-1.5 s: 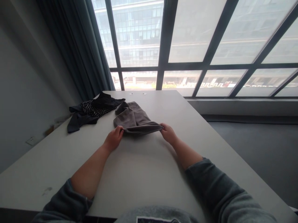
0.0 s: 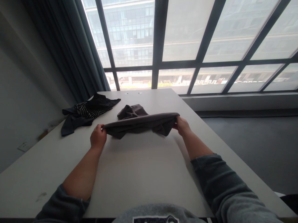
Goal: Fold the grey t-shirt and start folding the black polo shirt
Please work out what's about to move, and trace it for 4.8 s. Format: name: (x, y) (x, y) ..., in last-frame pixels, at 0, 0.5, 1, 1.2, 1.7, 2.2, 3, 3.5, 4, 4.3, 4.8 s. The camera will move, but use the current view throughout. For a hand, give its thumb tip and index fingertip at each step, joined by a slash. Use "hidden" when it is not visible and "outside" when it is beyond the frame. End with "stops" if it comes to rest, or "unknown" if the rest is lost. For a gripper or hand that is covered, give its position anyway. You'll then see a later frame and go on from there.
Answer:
grey printed t-shirt: (139, 123) (137, 124) (141, 133) (142, 134) (142, 133) (141, 134) (142, 134) (142, 134) (146, 132) (142, 133) (140, 132)
left hand: (104, 128)/(105, 126) (95, 127)/(95, 126) (101, 133)/(103, 133) (112, 132)/(117, 128) (130, 133)/(130, 132) (122, 130)/(123, 130) (117, 131)/(111, 135) (117, 131)/(114, 134) (114, 133)/(111, 135) (115, 134)/(112, 137) (111, 133)/(113, 132)
right hand: (174, 114)/(173, 118) (172, 115)/(170, 117) (172, 129)/(174, 129) (166, 126)/(164, 124) (160, 126)/(158, 127) (161, 123)/(161, 125) (165, 124)/(173, 130) (169, 122)/(170, 125) (133, 132)/(134, 131) (135, 131)/(135, 129) (140, 121)/(141, 123)

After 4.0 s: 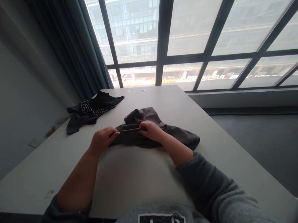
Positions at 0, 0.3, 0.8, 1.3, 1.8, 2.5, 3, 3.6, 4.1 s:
grey printed t-shirt: (151, 131) (147, 132) (145, 131) (142, 130) (143, 130) (144, 130) (149, 132) (145, 130) (143, 132)
left hand: (119, 133)/(116, 134) (119, 133)/(116, 136) (116, 132)/(117, 131) (109, 127)/(111, 126) (118, 137)/(115, 132) (103, 131)/(105, 128) (113, 130)/(115, 127) (148, 143)/(150, 138) (166, 147)/(167, 146)
right hand: (138, 131)/(139, 130) (141, 130)/(140, 128) (145, 120)/(146, 122) (148, 117)/(149, 118) (154, 114)/(155, 116) (163, 117)/(163, 118) (179, 122)/(176, 121) (183, 141)/(177, 140) (184, 148)/(181, 146)

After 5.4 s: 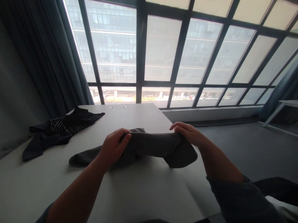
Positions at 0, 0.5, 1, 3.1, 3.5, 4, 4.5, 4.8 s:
grey printed t-shirt: (142, 147) (133, 152) (136, 149) (183, 117) (185, 122) (182, 137) (178, 148) (179, 149)
left hand: (129, 135)/(130, 137) (133, 157)/(136, 145) (118, 156)/(120, 155) (161, 92)/(151, 96) (161, 102)/(155, 105) unknown
right hand: (174, 129)/(171, 132) (148, 141)/(147, 143) (162, 133)/(161, 135) (189, 83)/(190, 85) (190, 94)/(191, 97) unknown

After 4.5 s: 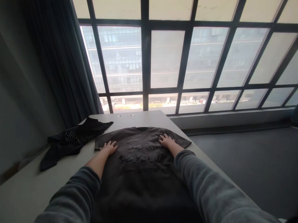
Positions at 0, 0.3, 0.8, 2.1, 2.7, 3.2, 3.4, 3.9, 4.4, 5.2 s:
grey printed t-shirt: (142, 166) (143, 166) (144, 168) (144, 171) (143, 169) (143, 170) (142, 171) (142, 173) (143, 178) (147, 175)
left hand: (116, 147)/(115, 142) (113, 147)/(110, 143) (107, 149)/(105, 144) (113, 184)/(119, 172) outside/(84, 218) outside/(85, 219) (75, 222)/(79, 211) outside outside (148, 153)/(148, 147)
right hand: (158, 140)/(161, 135) (170, 139)/(170, 137) (178, 140)/(178, 136) (179, 154)/(176, 147) outside/(199, 206) outside/(200, 222) (207, 210)/(204, 208) (223, 214)/(216, 204) outside (178, 147)/(177, 144)

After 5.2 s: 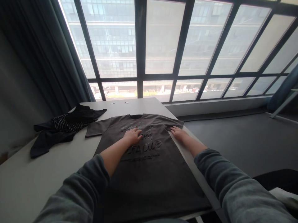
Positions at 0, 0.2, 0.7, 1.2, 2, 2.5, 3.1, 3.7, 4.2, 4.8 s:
grey printed t-shirt: (142, 156) (142, 156) (141, 159) (142, 160) (140, 160) (141, 159) (140, 160) (139, 157) (138, 171) (138, 171)
left hand: (143, 137)/(142, 132) (146, 133)/(144, 130) (136, 128)/(134, 125) (131, 126)/(128, 123) (107, 126)/(103, 125) (97, 127)/(95, 124) (103, 126)/(99, 127) (100, 116)/(97, 115) (87, 153)/(95, 144) (111, 156)/(116, 155)
right hand: (171, 131)/(170, 128) (174, 129)/(173, 128) (151, 124)/(152, 124) (152, 124)/(155, 120) (153, 124)/(156, 121) (157, 121)/(157, 122) (165, 119)/(167, 116) (168, 112)/(168, 112) (173, 138)/(170, 136) (163, 146)/(157, 147)

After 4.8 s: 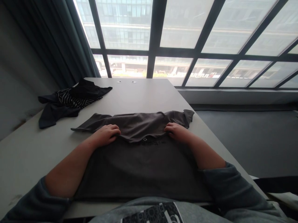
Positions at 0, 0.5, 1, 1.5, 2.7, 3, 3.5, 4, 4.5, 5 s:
grey printed t-shirt: (142, 154) (143, 152) (143, 151) (144, 143) (144, 143) (144, 142) stops
left hand: (116, 136)/(120, 136) (108, 134)/(108, 130) (101, 107)/(102, 107) (126, 106)/(122, 104) (94, 110)/(89, 108) (90, 113)/(86, 112) (96, 122)/(90, 117) (96, 122)/(93, 118) stops
right hand: (170, 133)/(164, 133) (177, 127)/(173, 125) (175, 108)/(174, 109) (157, 107)/(159, 104) unknown

